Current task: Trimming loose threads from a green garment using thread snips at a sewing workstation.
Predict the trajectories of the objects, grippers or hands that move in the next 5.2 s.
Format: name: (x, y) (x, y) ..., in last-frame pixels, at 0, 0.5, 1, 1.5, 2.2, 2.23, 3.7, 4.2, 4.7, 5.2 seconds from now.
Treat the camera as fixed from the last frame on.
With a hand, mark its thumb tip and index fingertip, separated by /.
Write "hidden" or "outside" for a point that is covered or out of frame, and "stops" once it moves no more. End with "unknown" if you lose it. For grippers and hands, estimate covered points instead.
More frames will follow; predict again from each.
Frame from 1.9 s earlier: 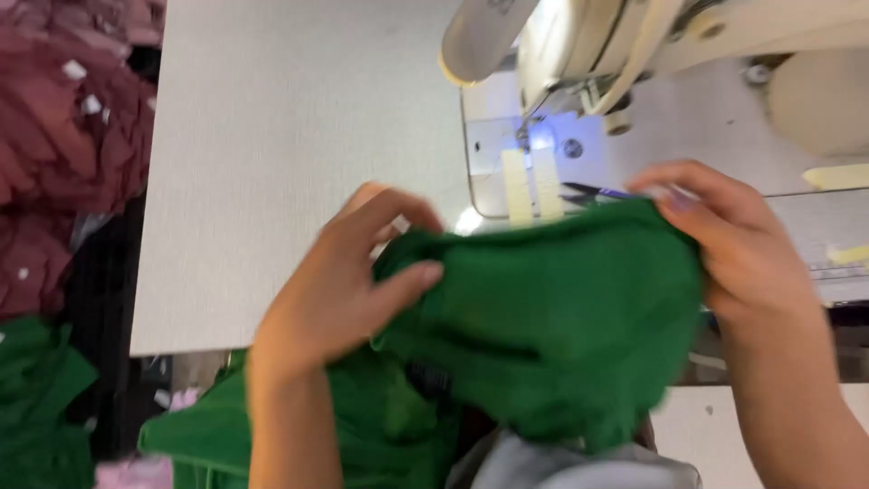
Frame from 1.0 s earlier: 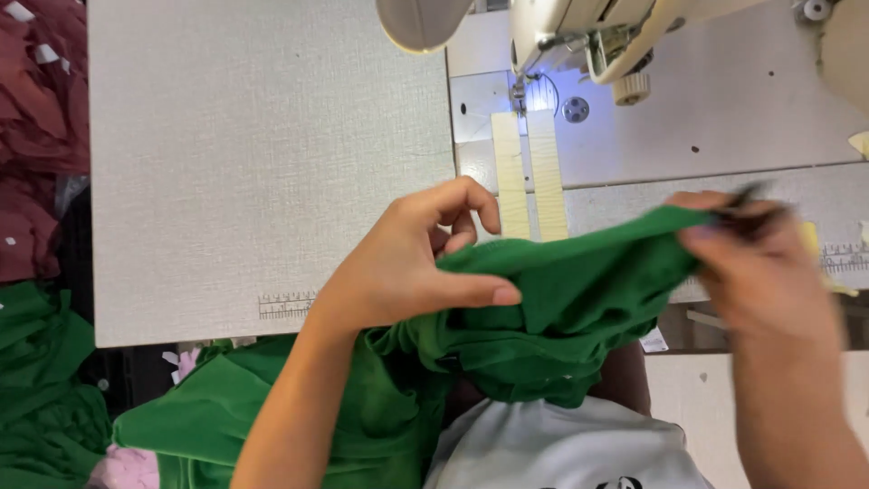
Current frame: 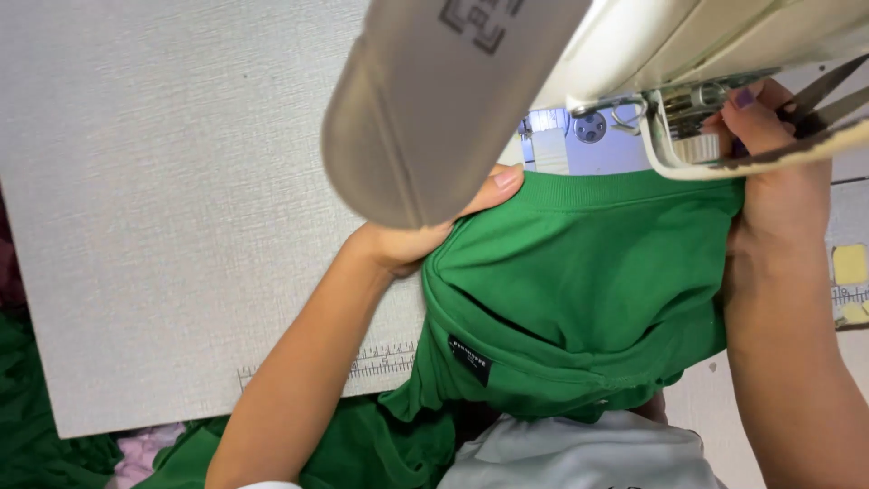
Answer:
green T-shirt: (570, 292) (564, 297) (551, 312) (529, 318) (532, 302) (532, 302) (534, 321) stops
purple thread snips: (801, 111) (781, 123) (805, 206) (581, 287) (586, 277) (586, 277) (578, 277) (589, 290) (588, 287) (592, 302)
left hand: (520, 173)/(536, 204) (509, 193)/(529, 167) (514, 221)/(535, 225) (524, 215)/(529, 235) (525, 205)/(527, 226) (525, 204)/(527, 226) (537, 211)/(545, 218) (533, 210)/(533, 219) (536, 211)/(535, 220) (541, 215)/(538, 228)
right hand: (735, 98)/(738, 105) (718, 120)/(735, 135) (864, 188)/(823, 144) (605, 258)/(533, 236) (614, 244)/(534, 222) (614, 244)/(534, 222) (593, 240)/(540, 241) (607, 243)/(541, 264) (603, 238)/(537, 262) (607, 257)/(541, 279)

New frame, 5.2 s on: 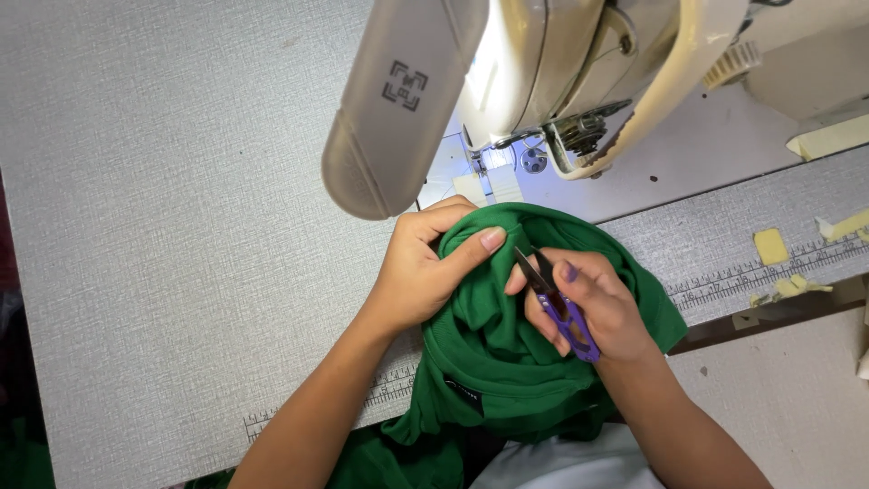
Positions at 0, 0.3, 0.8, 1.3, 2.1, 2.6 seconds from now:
right hand: (561, 262)/(512, 291) (558, 257)/(511, 281) (559, 250)/(509, 279) (566, 247)/(513, 268) (556, 260)/(506, 277) (564, 253)/(510, 275)

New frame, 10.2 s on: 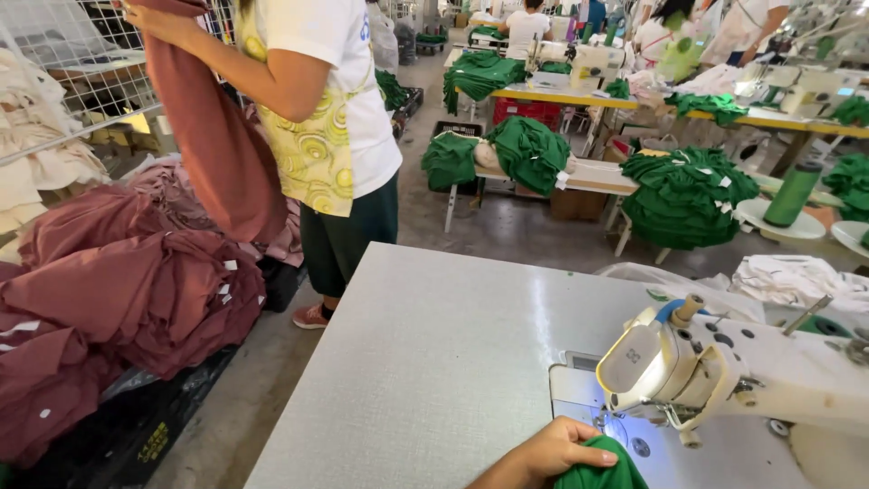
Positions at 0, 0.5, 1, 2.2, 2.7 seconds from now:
green T-shirt: (602, 471) (603, 472) outside outside outside
left hand: (614, 458)/(616, 456) (616, 451)/(617, 450) (634, 457)/(632, 453) (625, 461)/(633, 463) (627, 463)/(633, 466)

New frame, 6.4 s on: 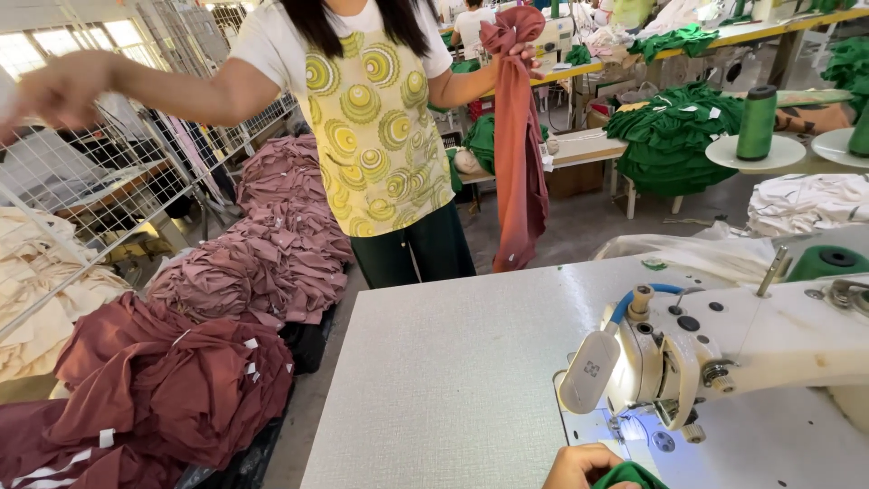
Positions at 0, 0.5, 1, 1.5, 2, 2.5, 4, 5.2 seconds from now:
green T-shirt: (630, 477) outside outside outside outside outside stops
left hand: (646, 479)/(636, 478) (637, 484)/outside unknown

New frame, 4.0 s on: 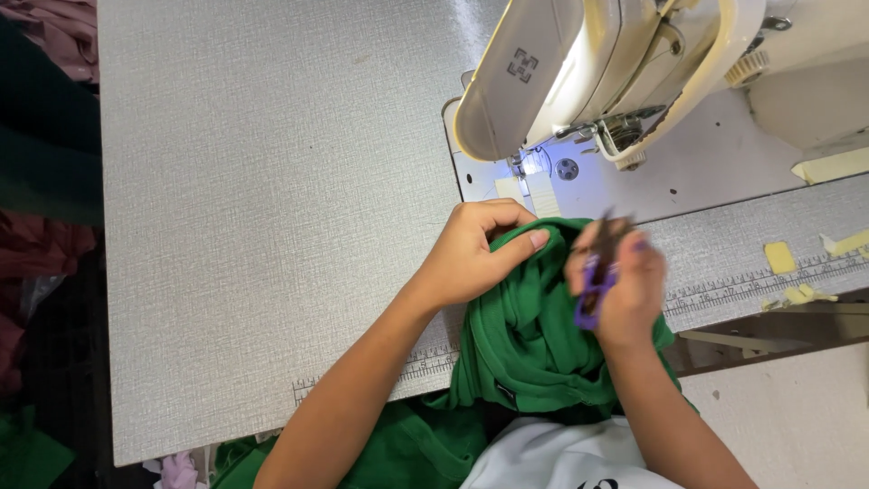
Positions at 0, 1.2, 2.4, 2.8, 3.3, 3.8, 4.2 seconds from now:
green T-shirt: (536, 326) (535, 331) (545, 331) (535, 333) (560, 327) (644, 325) (614, 301)
purple thread snips: (599, 272) (580, 302) (661, 273) (600, 273) (769, 308) outside (747, 172)
left hand: (540, 234)/(546, 239) (543, 230)/(547, 239) (546, 232)/(537, 251) (548, 233)/(544, 251) (530, 219)/(529, 239) (588, 283)/(554, 287) (601, 252)/(602, 200)
right hand: (629, 239)/(578, 252) (588, 256)/(543, 283) (619, 252)/(626, 239) (578, 240)/(571, 244) (693, 291)/(704, 272) (807, 220)/(803, 235) (688, 173)/(697, 210)

